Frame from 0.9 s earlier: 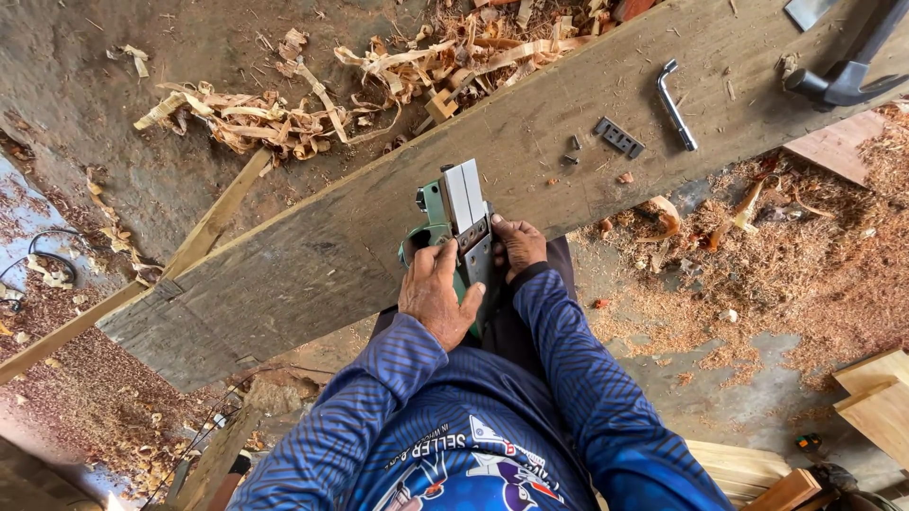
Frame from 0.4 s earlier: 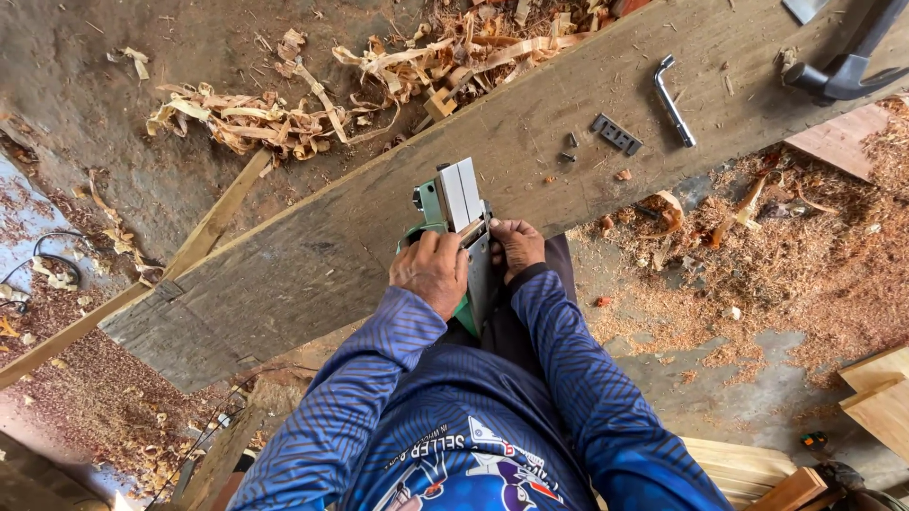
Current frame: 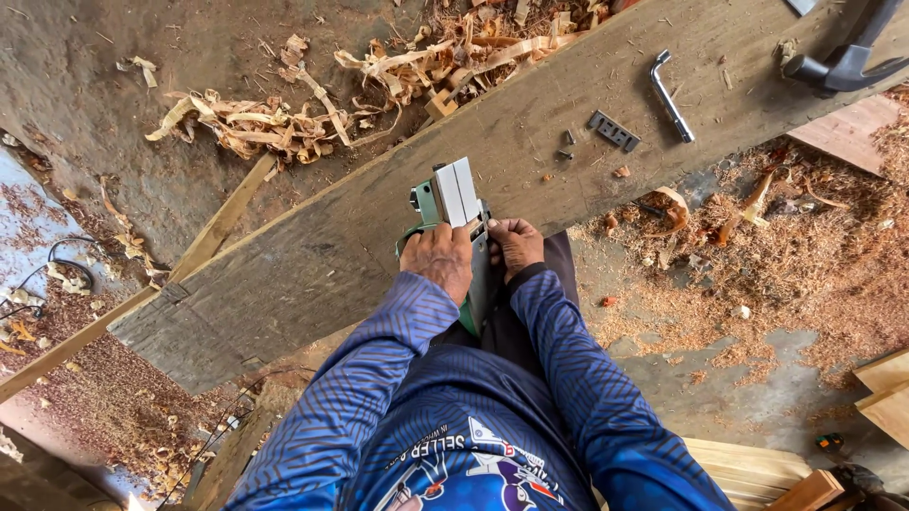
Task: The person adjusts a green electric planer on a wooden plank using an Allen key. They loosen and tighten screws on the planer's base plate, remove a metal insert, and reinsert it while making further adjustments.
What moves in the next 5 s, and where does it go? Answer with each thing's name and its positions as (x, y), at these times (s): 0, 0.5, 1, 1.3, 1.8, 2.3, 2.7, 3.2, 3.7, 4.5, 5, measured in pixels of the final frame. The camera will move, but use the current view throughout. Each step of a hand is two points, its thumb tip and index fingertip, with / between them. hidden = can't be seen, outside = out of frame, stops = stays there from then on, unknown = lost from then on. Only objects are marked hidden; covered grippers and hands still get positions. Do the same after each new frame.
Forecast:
slotted metal planer blade: (473, 231) (475, 230) (475, 231) (471, 231) (469, 232) (468, 232) (467, 230) (468, 228) (469, 219) (509, 187) (497, 176)
left hand: (461, 249)/(460, 238) (458, 245)/(455, 247) (467, 252)/(456, 245) (471, 281)/(449, 244) (476, 299)/(449, 242) (473, 301)/(450, 243) (482, 298)/(450, 245) (504, 287)/(448, 239) (497, 269)/(464, 221) (414, 262)/(423, 266) (436, 267)/(426, 256)
right hand: (490, 221)/(497, 229) (490, 225)/(486, 221) (490, 226)/(488, 219) (488, 226)/(489, 218) (488, 225)/(490, 217) (484, 218)/(488, 219) (486, 216)/(489, 216) (491, 213)/(488, 214) (489, 208)/(490, 204) (522, 207)/(520, 210) (515, 196)/(517, 199)

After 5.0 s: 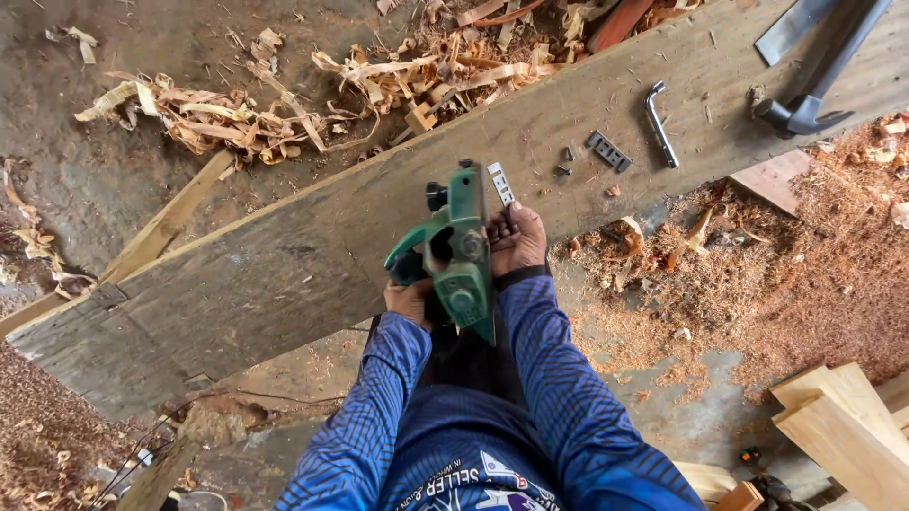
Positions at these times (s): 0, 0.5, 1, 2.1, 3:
green electric planer: (454, 253) (427, 220) (463, 197) (478, 188) (461, 202)
slotted metal planer blade: (501, 186) (489, 152) (618, 143) (624, 140) (623, 128)
dark slotted metal blade plate: (608, 152) (608, 152) (608, 152) (608, 152) (620, 133)
L-shaped metal socket wrench: (659, 126) (659, 126) (659, 126) (589, 142) (588, 147)
left hand: (429, 274)/(417, 263) (416, 269)/(394, 251) (467, 249)/(438, 235) (496, 235)/(471, 227) (636, 184)/(595, 174)
right hand: (519, 206)/(518, 210) (511, 175)/(509, 178) (640, 154)/(647, 158) (596, 171)/(607, 165) (625, 153)/(638, 153)

